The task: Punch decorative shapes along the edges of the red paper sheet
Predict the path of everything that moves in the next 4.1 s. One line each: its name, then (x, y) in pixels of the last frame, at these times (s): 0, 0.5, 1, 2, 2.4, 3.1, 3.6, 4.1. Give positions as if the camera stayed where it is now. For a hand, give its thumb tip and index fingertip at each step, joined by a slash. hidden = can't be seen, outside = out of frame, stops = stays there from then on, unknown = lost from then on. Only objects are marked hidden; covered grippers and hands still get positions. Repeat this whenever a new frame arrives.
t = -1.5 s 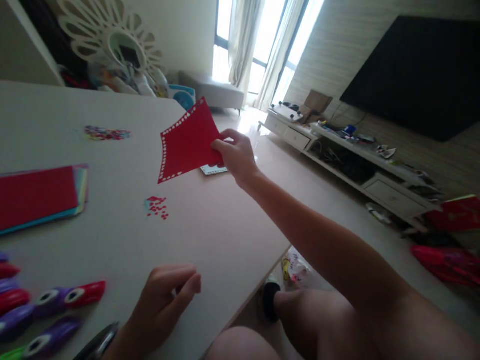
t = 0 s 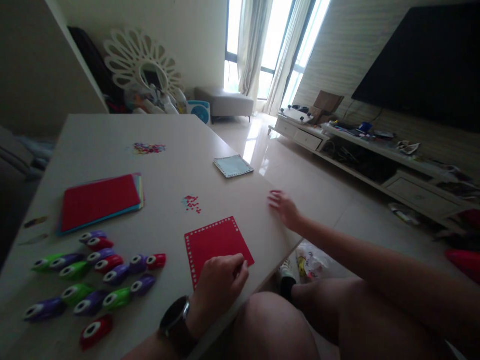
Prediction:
red paper sheet with punched edges: (218, 252) (218, 252) (218, 252) (218, 252) (218, 252) (215, 263) (215, 268) (204, 272)
left hand: (243, 264)/(237, 279) (242, 266)/(236, 280) (243, 264)/(237, 280) (244, 267)/(237, 281) (248, 274)/(243, 284) (247, 269)/(243, 265) (244, 266)/(241, 265) (258, 290)/(253, 293)
right hand: (267, 199)/(266, 203) (259, 196)/(250, 206) (264, 179)/(259, 183) (263, 190)/(263, 183) (243, 238)/(235, 230) (228, 236)/(218, 236) (235, 217)/(226, 219) (232, 221)/(227, 224)

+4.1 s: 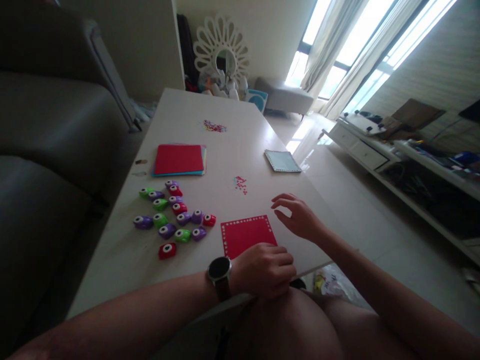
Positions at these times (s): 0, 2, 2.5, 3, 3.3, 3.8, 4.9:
red paper sheet with punched edges: (250, 243) (248, 232) (248, 232) (248, 232) (255, 250) stops
purple craft punch: (167, 231) (167, 231) (164, 232) (195, 195) (276, 208) (279, 217) (279, 228)
right hand: (277, 211)/(271, 212) (190, 228)/(186, 232) (167, 235)/(166, 235) (197, 198)/(199, 193) (274, 206)/(278, 205) (279, 219)/(278, 217) (278, 231)/(280, 229)

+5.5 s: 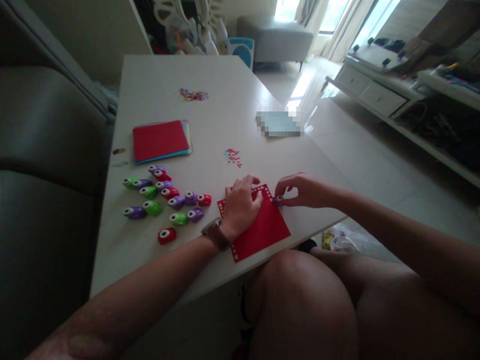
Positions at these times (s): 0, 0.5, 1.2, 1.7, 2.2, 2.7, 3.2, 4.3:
purple craft punch: (277, 201) (277, 202) (276, 202) (277, 201) (276, 200) (276, 200) (283, 191) (295, 187)
left hand: (258, 192)/(260, 185) (259, 194)/(261, 188) (269, 196)/(262, 190) (271, 196)/(262, 190) (274, 195)/(262, 189) (273, 194)/(261, 186) (262, 190)/(260, 190) (256, 196)/(261, 189)
right hand: (278, 204)/(277, 201) (277, 204)/(277, 203) (274, 203)/(272, 203) (275, 202)/(272, 202) (275, 203)/(273, 201) (277, 203)/(277, 200) (282, 199)/(277, 192) (291, 192)/(283, 196)

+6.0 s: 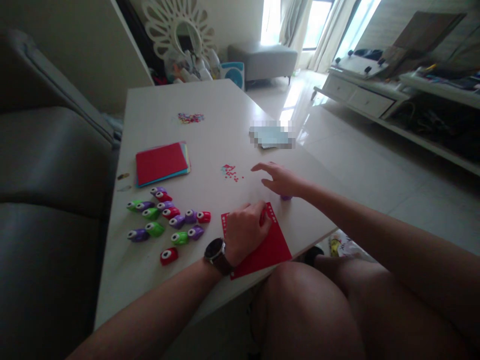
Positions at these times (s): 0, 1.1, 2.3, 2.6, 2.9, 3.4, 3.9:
red paper sheet with punched edges: (256, 239) (254, 222) stops
purple craft punch: (286, 197) (299, 181) hidden hidden hidden hidden hidden
right hand: (264, 181)/(250, 173) (288, 184)/(286, 185) (287, 196)/(284, 198) (288, 199)/(285, 203) (286, 197)/(282, 200) stops

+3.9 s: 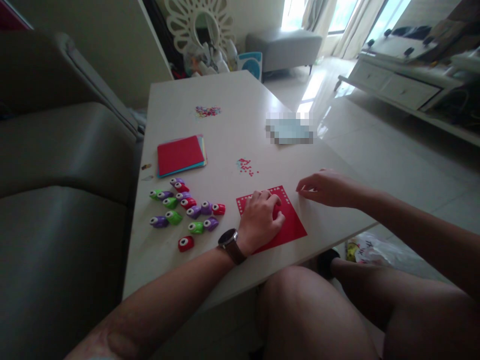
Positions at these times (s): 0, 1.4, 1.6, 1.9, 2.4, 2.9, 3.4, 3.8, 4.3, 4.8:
red paper sheet with punched edges: (271, 219) (271, 219) (271, 219) (271, 219) (273, 223) (260, 216) (260, 218) (260, 215) stops
green craft punch: (196, 228) (196, 228) (196, 228) (194, 231) (222, 189) (303, 186) (301, 188) (293, 194) (290, 196) (288, 196)
right hand: (302, 192)/(298, 195) (268, 197)/(263, 200) (227, 225)/(219, 231) (199, 231)/(188, 235) (225, 195)/(222, 190) (306, 190)/(305, 187) (302, 191)/(302, 189) (294, 197)/(293, 195) (291, 199)/(290, 197) (290, 200)/(289, 198)

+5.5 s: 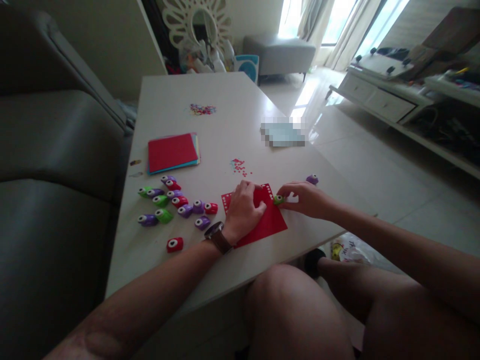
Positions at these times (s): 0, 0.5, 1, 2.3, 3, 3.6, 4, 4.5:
green craft punch: (277, 200) (276, 200) (274, 200) (275, 201) (294, 186) hidden hidden hidden
tiny red paper cutout: hidden hidden hidden hidden (282, 197) (282, 197) (277, 187) (263, 176)
left hand: (260, 201)/(263, 190) (261, 202)/(264, 192) (262, 203)/(265, 197) (265, 203)/(267, 198) (262, 202)/(264, 193) (262, 202)/(264, 195) (260, 201)/(262, 199) (261, 202)/(262, 200)
right hand: (280, 204)/(278, 202) (277, 201)/(275, 197) (273, 198)/(272, 199) (272, 201)/(274, 198) (294, 190)/(291, 188) (294, 198)/(282, 195) (291, 188)/(277, 184) (290, 188)/(271, 179)

